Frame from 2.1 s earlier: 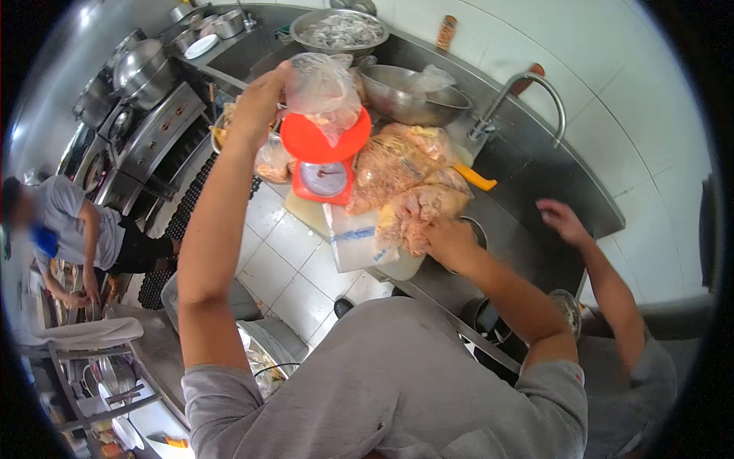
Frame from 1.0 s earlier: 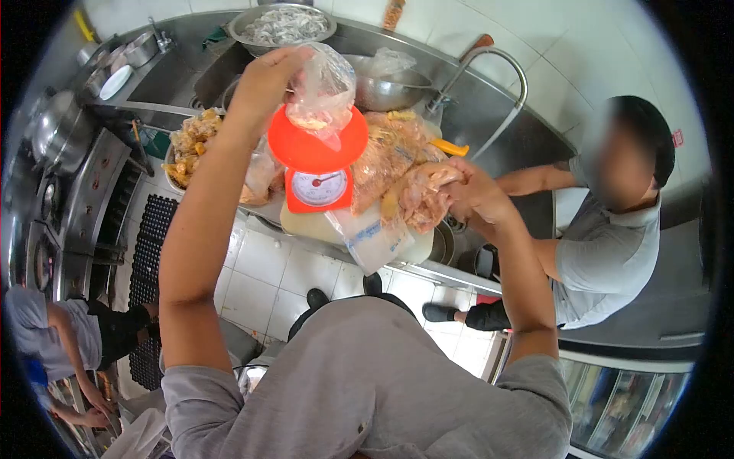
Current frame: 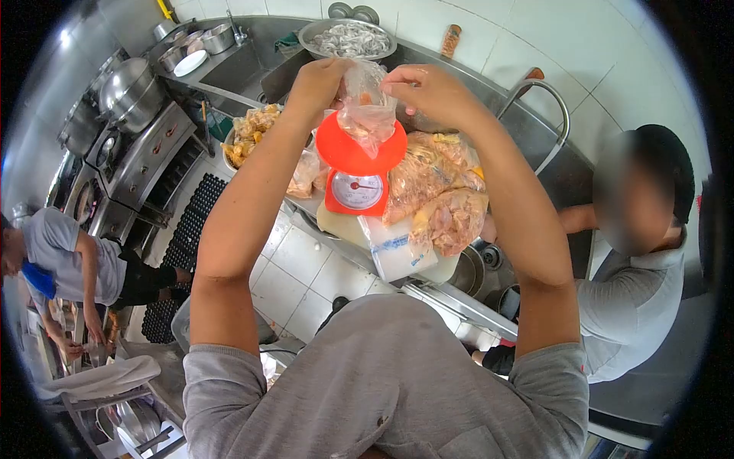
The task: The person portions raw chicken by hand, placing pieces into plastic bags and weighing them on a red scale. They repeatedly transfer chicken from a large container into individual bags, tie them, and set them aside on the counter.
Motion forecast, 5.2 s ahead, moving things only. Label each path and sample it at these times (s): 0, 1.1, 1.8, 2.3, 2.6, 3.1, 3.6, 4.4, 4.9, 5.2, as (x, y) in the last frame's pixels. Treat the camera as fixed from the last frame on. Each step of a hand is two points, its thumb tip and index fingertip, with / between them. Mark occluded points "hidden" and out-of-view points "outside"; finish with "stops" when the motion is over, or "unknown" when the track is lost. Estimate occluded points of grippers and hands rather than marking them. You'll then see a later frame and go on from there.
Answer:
small clear plastic portion bag: (367, 107) (359, 102) (357, 94) (412, 82) (406, 95) stops
left hand: (348, 63)/(357, 70) (357, 122)/(330, 76) (400, 47)/(392, 37) (442, 50)/(424, 55) (430, 121)/(427, 115) (389, 253)/(389, 241) (400, 260)/(403, 252) (398, 274)/(397, 237) (404, 287)/(408, 250) (386, 264)/(389, 250)
right hand: (388, 90)/(387, 90) (495, 215)/(484, 213) (491, 248)/(483, 247) (495, 251)/(488, 247) (477, 240)/(473, 237) (423, 249)/(419, 238) (431, 234)/(430, 227) stops

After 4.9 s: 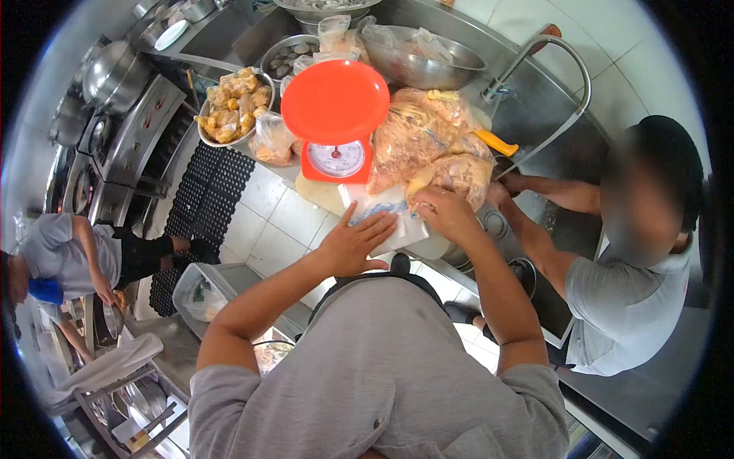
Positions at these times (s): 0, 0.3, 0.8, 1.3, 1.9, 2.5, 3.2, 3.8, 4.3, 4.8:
small clear plastic portion bag: (388, 216) (387, 213) (378, 207) (346, 182) (233, 156) (242, 150) (264, 151) (217, 162) (287, 245) (233, 215)
empty clear plastic bag: hidden hidden hidden (398, 181) (427, 104) (415, 114) hidden hidden hidden hidden
left hand: (389, 267)/(394, 225) (369, 240)/(373, 224) (350, 193)/(352, 197) (311, 185)/(312, 187) (191, 195)/(197, 190) (209, 184)/(214, 179) (223, 181)/(229, 172) (182, 213)/(189, 191) (273, 244)/(248, 226) (200, 225)/(210, 199)
right hand: (421, 209)/(419, 200) (421, 213)/(421, 203) (399, 224)/(403, 208) (422, 177)/(426, 176) (482, 85)/(477, 84) (444, 96)/(455, 83) (379, 102)/(374, 92) (347, 183)/(327, 190) (302, 214)/(306, 215) (308, 191)/(310, 176)

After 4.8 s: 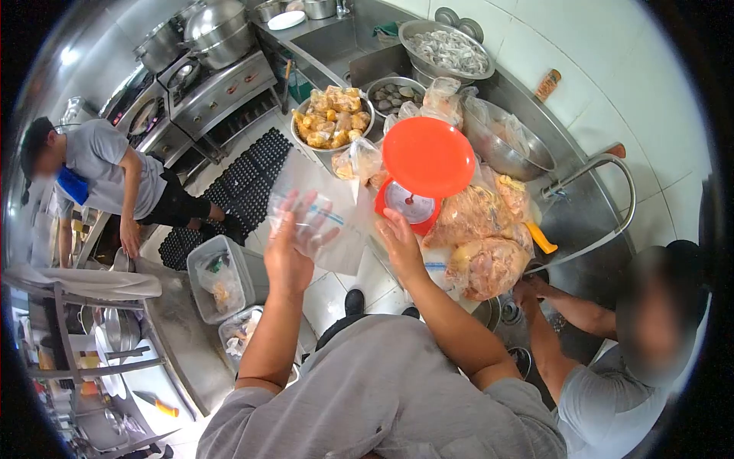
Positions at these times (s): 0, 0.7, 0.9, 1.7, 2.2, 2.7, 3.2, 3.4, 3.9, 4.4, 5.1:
small clear plastic portion bag: (321, 216) (336, 229) (323, 220) (355, 219) (360, 222) (371, 218) (371, 232) (375, 234) (382, 245) (387, 240) (429, 262)
small raw chicken piece: hidden hidden hidden hidden hidden hidden hidden hidden hidden (481, 265) (426, 270)
left hand: (287, 211)/(299, 192) (310, 231)/(311, 214) (292, 217)/(320, 205) (328, 226)/(355, 209) (335, 229)/(362, 218) (361, 240)/(366, 238) (341, 232)/(344, 233) (350, 238)/(352, 240) (359, 237)/(362, 236) (378, 236)/(379, 229) (427, 242)/(430, 243)
right hand: (381, 223)/(384, 211) (343, 228)/(342, 223) (331, 247)/(329, 219) (361, 218)/(357, 202) (363, 229)/(364, 231) (372, 233)/(370, 233) (404, 229)/(394, 231) (384, 235)/(388, 230) (399, 247)/(393, 242) (478, 277)/(482, 264) (427, 258)/(424, 258)

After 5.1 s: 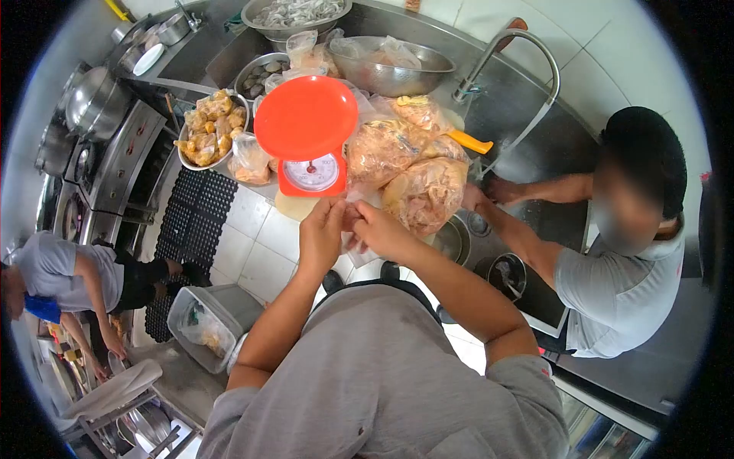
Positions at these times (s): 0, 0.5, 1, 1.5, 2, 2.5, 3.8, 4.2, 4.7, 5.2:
small clear plastic portion bag: (353, 220) (358, 219) (353, 217) (348, 214) (348, 213) (348, 213) (343, 212) (340, 214) (338, 212) (331, 214)
large plastic bag of raw chicken: (425, 195) (425, 195) (425, 195) (425, 195) (427, 184) (417, 187) (414, 192) (407, 199) stops
small raw chicken piece: hidden (417, 209) (423, 209) (347, 214) hidden hidden hidden hidden hidden hidden
pale raw chicken piece: hidden hidden hidden hidden hidden hidden hidden (420, 213) (383, 186) (327, 214)
left hand: (340, 203)/(345, 201) (339, 196)/(345, 201) (332, 191)/(339, 197) (328, 187)/(334, 192) (328, 190)/(334, 196) (328, 188)/(334, 195) (328, 192)/(330, 195) (324, 189)/(331, 198) (319, 186)/(328, 195) (310, 185)/(320, 190)
right hand: (348, 219)/(348, 218) (421, 222)/(423, 205) (422, 225)/(421, 200) (373, 208)/(368, 198) (402, 214)/(399, 184) (420, 200)/(413, 186) (375, 229)/(380, 216) (417, 216)/(419, 209) (395, 185)/(394, 178) (338, 207)/(340, 193)

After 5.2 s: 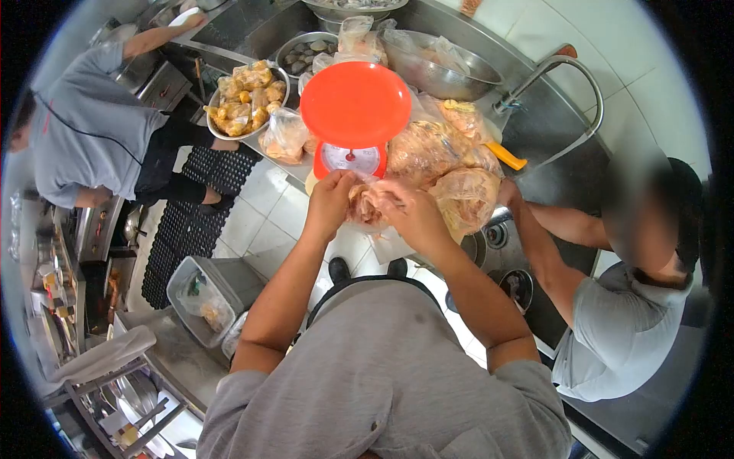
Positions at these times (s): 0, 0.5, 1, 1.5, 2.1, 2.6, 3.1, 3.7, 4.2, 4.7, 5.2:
small clear plastic portion bag: (366, 207) (362, 186) (356, 68) (361, 83) (367, 89) (372, 92) (365, 95) stops
raw chicken piece with yellow skin: hidden hidden hidden hidden hidden hidden hidden (487, 182) (477, 192) (491, 185) (454, 173)
left hand: (351, 173)/(359, 180) (331, 143)/(341, 154) outside (349, 18)/(350, 32) (371, 38)/(364, 39) (373, 40)/(367, 44) (352, 52)/(352, 53) (320, 102)/(315, 64) (403, 200)/(410, 185) (342, 147)/(332, 110) (441, 181)/(442, 159)
right hand: (379, 202)/(383, 188) (398, 185)/(404, 178) (398, 22)/(404, 26) (390, 56)/(405, 59) (428, 60)/(439, 50) (467, 213)/(473, 208) (466, 183)/(469, 181) (505, 170)/(505, 163) (493, 176)/(497, 166) (499, 180)/(500, 166) (472, 152)/(464, 129)

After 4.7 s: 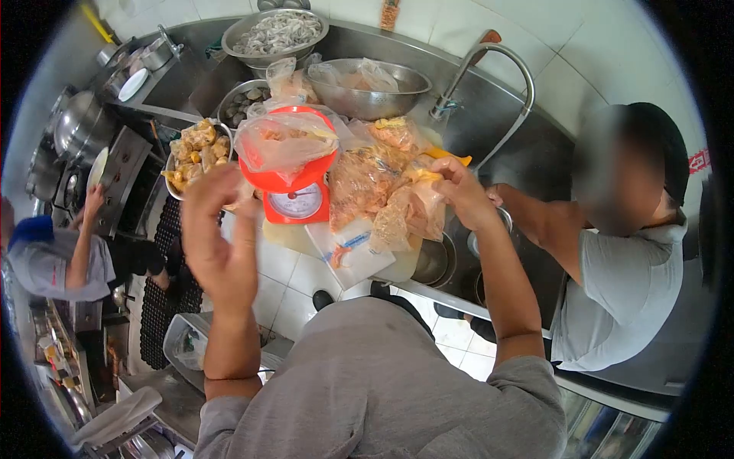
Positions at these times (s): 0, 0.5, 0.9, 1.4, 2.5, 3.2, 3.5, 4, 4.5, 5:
large plastic bag of raw chicken: (412, 213) (394, 218) (385, 228) (385, 228) (427, 253) (425, 152) (389, 148) stops
raw chicken piece with yellow skin: (427, 193) (378, 193) (334, 210) (303, 238) (301, 251) (311, 244) (300, 256) (306, 260) (313, 259) (312, 250)
handful of raw chicken pieces: hidden hidden hidden hidden hidden (439, 237) (439, 237) (416, 255) (420, 259) (457, 241)
left hand: (253, 202)/(236, 175) (372, 203)/(369, 182) (326, 221)/(327, 207) (289, 234)/(292, 223) (287, 249)/(285, 236) (297, 243)/(299, 231) (285, 257)/(284, 242) (290, 261)/(287, 252) (300, 262)/(293, 249) (299, 250)/(299, 243)
right hand: (434, 186)/(432, 172) (384, 171)/(375, 151) (297, 131)/(297, 130) (431, 153)/(429, 154) (433, 250)/(436, 241) (434, 120)/(425, 120) (420, 135)/(427, 133) (413, 257)/(415, 241) (419, 255)/(422, 248) (459, 234)/(455, 234)

